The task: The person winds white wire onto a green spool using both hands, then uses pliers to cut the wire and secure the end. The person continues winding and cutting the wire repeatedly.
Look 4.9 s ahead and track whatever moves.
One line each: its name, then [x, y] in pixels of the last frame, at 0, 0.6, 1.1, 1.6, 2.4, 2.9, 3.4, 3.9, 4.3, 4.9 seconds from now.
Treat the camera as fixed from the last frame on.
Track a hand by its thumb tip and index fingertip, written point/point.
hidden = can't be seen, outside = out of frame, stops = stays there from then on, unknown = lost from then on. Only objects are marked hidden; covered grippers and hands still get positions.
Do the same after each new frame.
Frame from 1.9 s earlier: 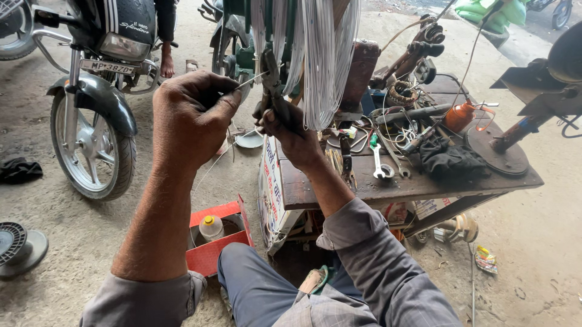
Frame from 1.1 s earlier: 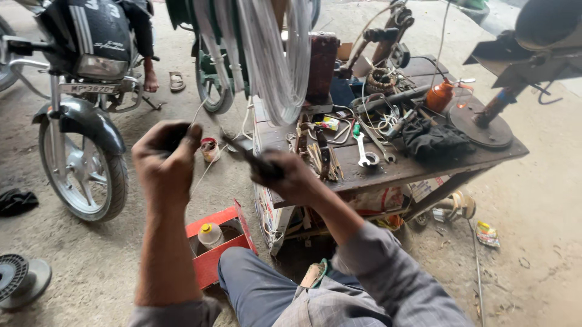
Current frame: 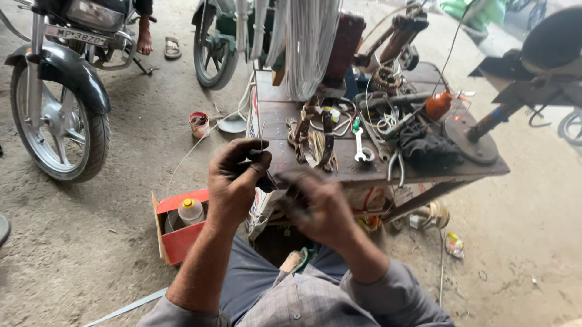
short piece of white wire: [271, 179] [297, 150] [294, 180] [294, 180] hidden hidden hidden hidden hidden hidden
left hand: [266, 157]/[265, 147] [275, 121]/[266, 111] [264, 43]/[265, 32] [252, 38]/[255, 32] [295, 79]/[289, 52] [309, 89]/[302, 46] [315, 84]/[300, 39] [311, 69]/[302, 27] [299, 68]/[288, 35] [292, 46]/[289, 46]
right hand: [285, 194]/[284, 176] [301, 163]/[302, 159] [298, 186]/[300, 183] [297, 185]/[298, 183] [324, 106]/[325, 104] [322, 96]/[326, 99] [323, 86]/[328, 79] [330, 89]/[329, 73] [321, 80]/[325, 73] [319, 83]/[321, 77]

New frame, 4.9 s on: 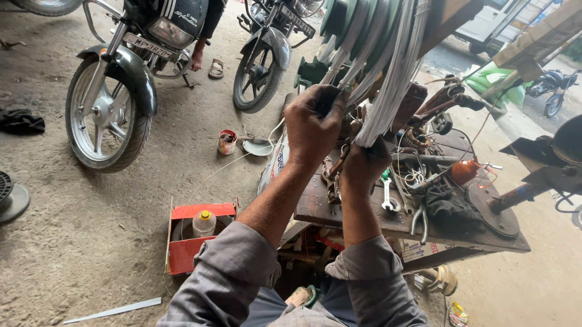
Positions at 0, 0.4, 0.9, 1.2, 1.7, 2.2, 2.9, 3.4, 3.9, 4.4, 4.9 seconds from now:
left hand: [344, 94]/[340, 93] [345, 101]/[349, 76] [341, 102]/[346, 86] [351, 105]/[352, 98] [353, 102]/[352, 96] [362, 99]/[349, 85] [345, 105]/[337, 86] [336, 100]/[323, 107] [335, 98]/[327, 92] [311, 86]/[317, 89] [314, 81]/[319, 84]
right hand: [356, 130]/[358, 124] [356, 129]/[357, 128] [354, 126]/[358, 123] [347, 141]/[351, 134] [350, 140]/[343, 140] [352, 141]/[345, 140] [332, 154]/[333, 148] [330, 151]/[329, 148] [316, 146]/[316, 143] [307, 156]/[307, 152] [272, 139]/[278, 140]

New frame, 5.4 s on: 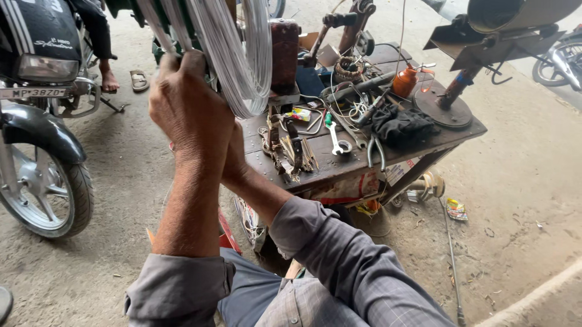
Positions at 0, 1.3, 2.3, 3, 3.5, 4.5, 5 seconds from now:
metal pliers: [375, 145] [373, 139] [387, 142] [314, 189] [273, 148] [264, 82] [259, 81]
left hand: [195, 72]/[200, 64] [246, 72]/[225, 59] [249, 52]/[245, 54] [243, 37]/[242, 39] [237, 69]/[232, 71] [238, 82]/[234, 78] [236, 83]/[234, 73]
right hand: [186, 134]/[196, 133] [367, 145]/[381, 133] [390, 152]/[381, 143] [320, 214]/[312, 200] [281, 168]/[271, 161] [272, 109]/[266, 99] [268, 109]/[259, 99]

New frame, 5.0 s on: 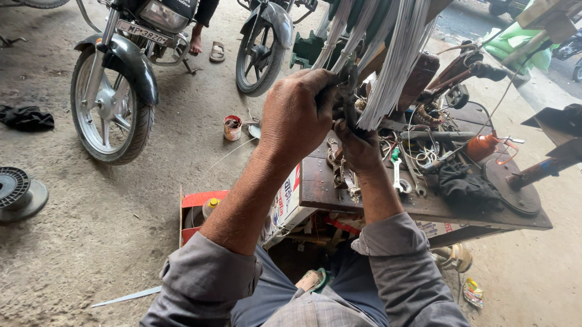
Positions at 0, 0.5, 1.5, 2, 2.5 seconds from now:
metal pliers: [351, 95] [347, 90] [412, 194] [419, 195] [419, 195]
left hand: [332, 89]/[333, 80] [340, 98]/[336, 101] [309, 156]/[304, 148] [330, 66]/[317, 7] [337, 86]/[332, 23]
right hand: [340, 122]/[335, 110] [330, 120]/[332, 108] [397, 199]/[408, 199] [373, 175]/[379, 167] [301, 122]/[351, 78]

